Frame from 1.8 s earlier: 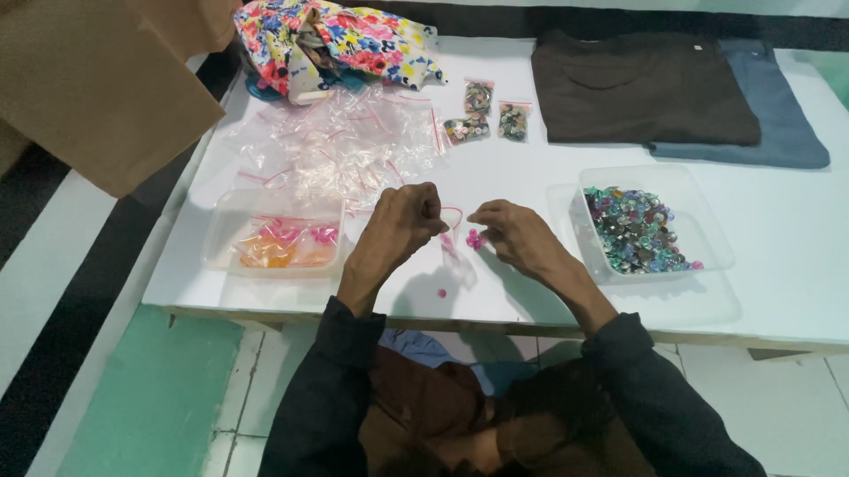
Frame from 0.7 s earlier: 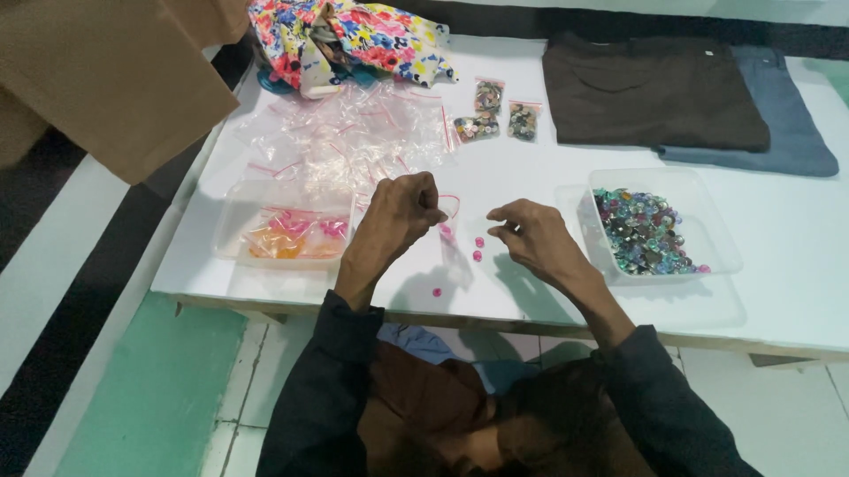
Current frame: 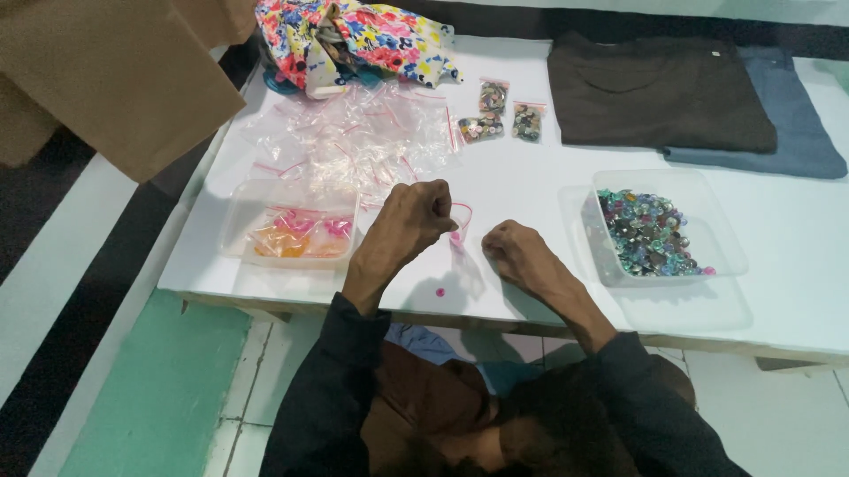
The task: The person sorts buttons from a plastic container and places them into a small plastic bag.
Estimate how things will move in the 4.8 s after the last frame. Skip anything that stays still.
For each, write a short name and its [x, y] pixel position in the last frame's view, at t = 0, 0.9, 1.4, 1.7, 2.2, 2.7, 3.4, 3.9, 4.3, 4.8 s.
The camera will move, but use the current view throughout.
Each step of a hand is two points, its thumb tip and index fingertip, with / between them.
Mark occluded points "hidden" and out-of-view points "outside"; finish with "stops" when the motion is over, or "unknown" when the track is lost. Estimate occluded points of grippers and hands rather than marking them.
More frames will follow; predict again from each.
small clear zip bag with red seal: [458, 227] [454, 225] [460, 230] [462, 228] [477, 244] [473, 251] [444, 237] [385, 222] [317, 197] [309, 222]
left hand: [445, 223]/[442, 218] [442, 223]/[440, 217] [451, 228]/[447, 222] [456, 223]/[447, 220] [486, 236]/[473, 214] [487, 238]/[483, 233] [449, 217]/[445, 217] [384, 199]/[377, 194] [314, 214]/[311, 218] [304, 238]/[288, 225]
right hand: [489, 250]/[482, 246] [444, 289]/[440, 278] [474, 214]/[471, 206] [468, 232]/[476, 197] [491, 238]/[489, 198] [492, 232]/[486, 228] [447, 251]/[443, 229] [407, 247]/[407, 222] [351, 194]/[354, 168] [309, 196]/[301, 199]

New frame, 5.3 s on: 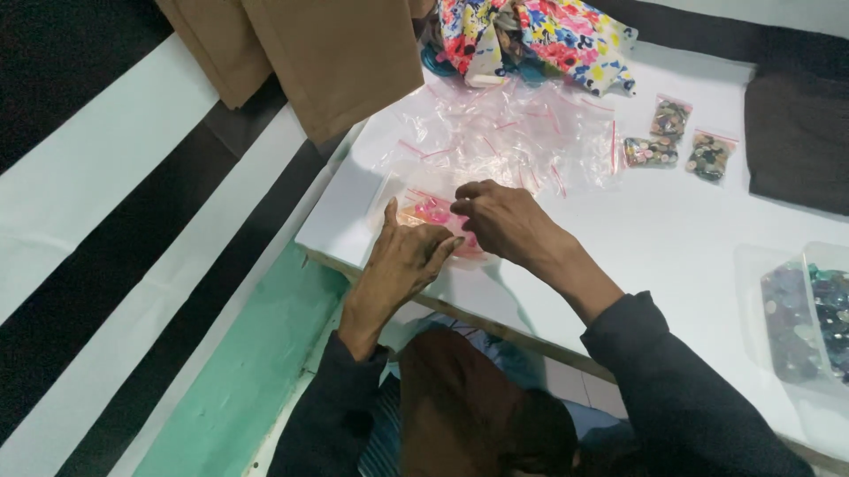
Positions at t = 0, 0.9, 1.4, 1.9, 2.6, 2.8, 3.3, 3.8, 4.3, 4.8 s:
left hand: [464, 242]/[453, 250] [446, 235]/[439, 221] [444, 234]/[460, 229] [441, 242]/[462, 239] [448, 247]/[472, 245] [453, 245]/[479, 242] [625, 279]/[655, 263] outside [832, 315]/[827, 308] outside
right hand: [468, 226]/[454, 215] [480, 240]/[480, 233] [495, 208]/[476, 204] [490, 231]/[465, 225] [489, 235]/[487, 241] [493, 228]/[485, 234] [644, 247]/[629, 226] outside outside outside

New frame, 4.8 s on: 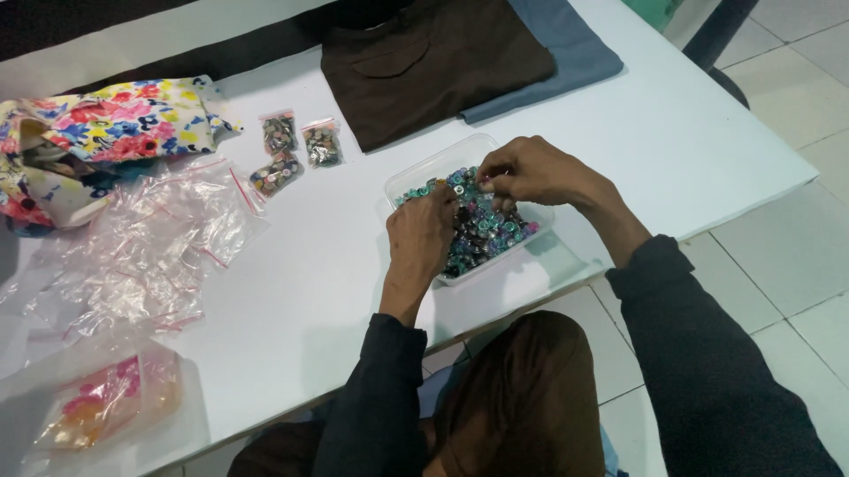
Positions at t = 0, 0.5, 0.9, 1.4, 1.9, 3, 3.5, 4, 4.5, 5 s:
left hand: [450, 207]/[453, 202] [455, 217]/[454, 207] [460, 216]/[451, 187] [461, 208]/[464, 193] [439, 189]/[441, 177] [424, 192]/[427, 179] [441, 195]/[440, 181] [422, 199]/[420, 190] [325, 288]/[323, 283] [323, 298]/[312, 273]
right hand: [485, 189]/[478, 193] [486, 188]/[476, 188] [472, 191]/[472, 196] [466, 194]/[452, 207] [476, 178]/[456, 181] [451, 189]/[452, 193] [447, 189]/[437, 187] [430, 200]/[417, 186] [329, 285]/[327, 279] [334, 295]/[327, 269]

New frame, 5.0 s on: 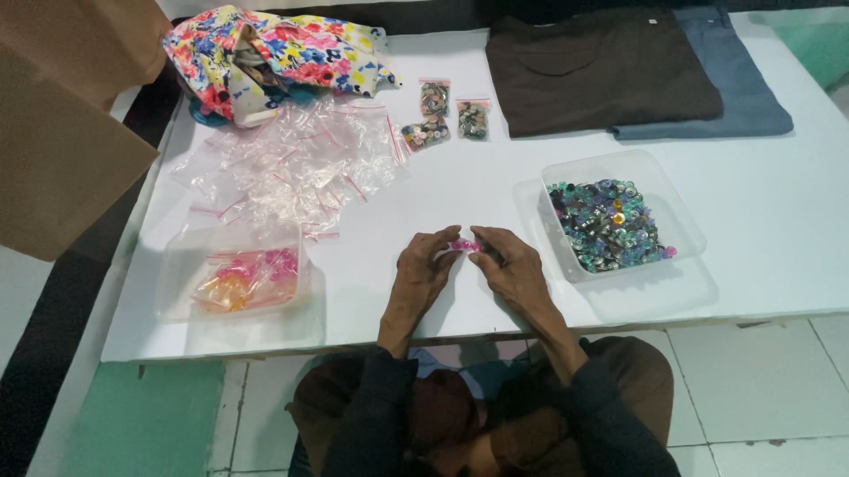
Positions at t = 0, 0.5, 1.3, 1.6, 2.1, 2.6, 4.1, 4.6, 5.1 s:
small bunch of pink buttons: hidden hidden hidden hidden hidden hidden hidden [591, 198] [483, 240]
left hand: [458, 253]/[458, 228] [455, 255]/[460, 232] [569, 235]/[574, 219] [567, 219]/[578, 214] [566, 199]/[582, 190] [570, 201]/[581, 193] [572, 195]/[581, 180] [583, 203]/[587, 193] [471, 234]/[460, 224]
right hand: [472, 253]/[472, 229] [472, 251]/[468, 232] [611, 212]/[598, 207] [572, 220]/[572, 208] [627, 211]/[617, 203] [586, 206]/[581, 208] [589, 210]/[585, 200] [600, 208]/[594, 192] [505, 253]/[503, 241]

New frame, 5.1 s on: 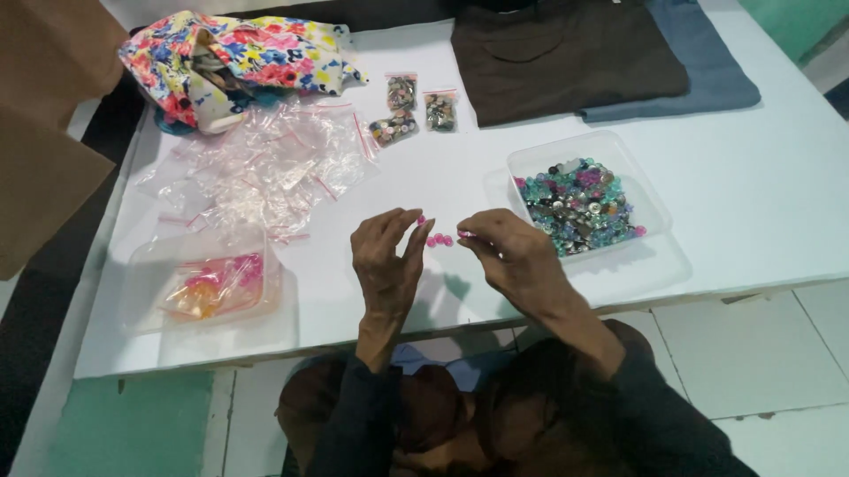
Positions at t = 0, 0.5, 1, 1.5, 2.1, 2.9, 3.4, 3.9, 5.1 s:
small bunch of pink buttons: [443, 228] [431, 240] stops
left hand: [431, 223]/[419, 214] [429, 257]/[424, 242] [431, 264]/[423, 240] [428, 259]/[422, 234] [431, 261]/[425, 237] [571, 194]/[594, 168] [582, 178]/[590, 166] [583, 172]/[588, 158] [579, 189]/[592, 113]
right hand: [465, 240]/[460, 227] [436, 256]/[437, 241] [437, 259]/[443, 227] [435, 257]/[434, 230] [433, 262]/[449, 224] [598, 174]/[602, 172] [596, 173]/[588, 168] [599, 183]/[590, 165] [597, 180]/[589, 165]

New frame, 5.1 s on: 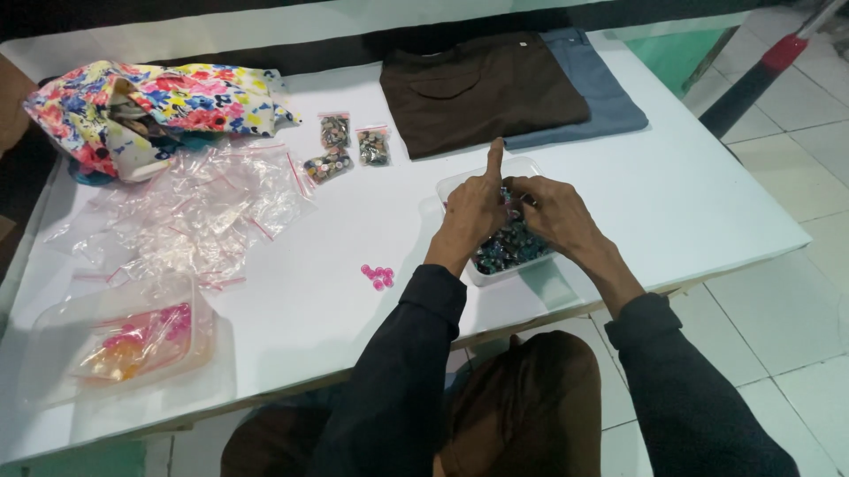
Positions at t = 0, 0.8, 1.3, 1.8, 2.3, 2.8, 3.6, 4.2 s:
small bunch of pink and lilac buttons: hidden [449, 208] [381, 279] [381, 280] [388, 277] [394, 274] stops
left hand: [498, 210]/[499, 142] [443, 205]/[441, 196] [367, 283]/[364, 279] [372, 286]/[363, 272] [285, 269]/[265, 248] [266, 251]/[264, 248] [260, 240]/[249, 239] [234, 242]/[237, 231]
right hand: [513, 200]/[504, 188] [496, 207]/[496, 199] [389, 284]/[383, 282] [378, 285]/[378, 262] [339, 298]/[329, 284] [272, 234]/[274, 225] [270, 242]/[273, 237] [281, 221]/[284, 223]

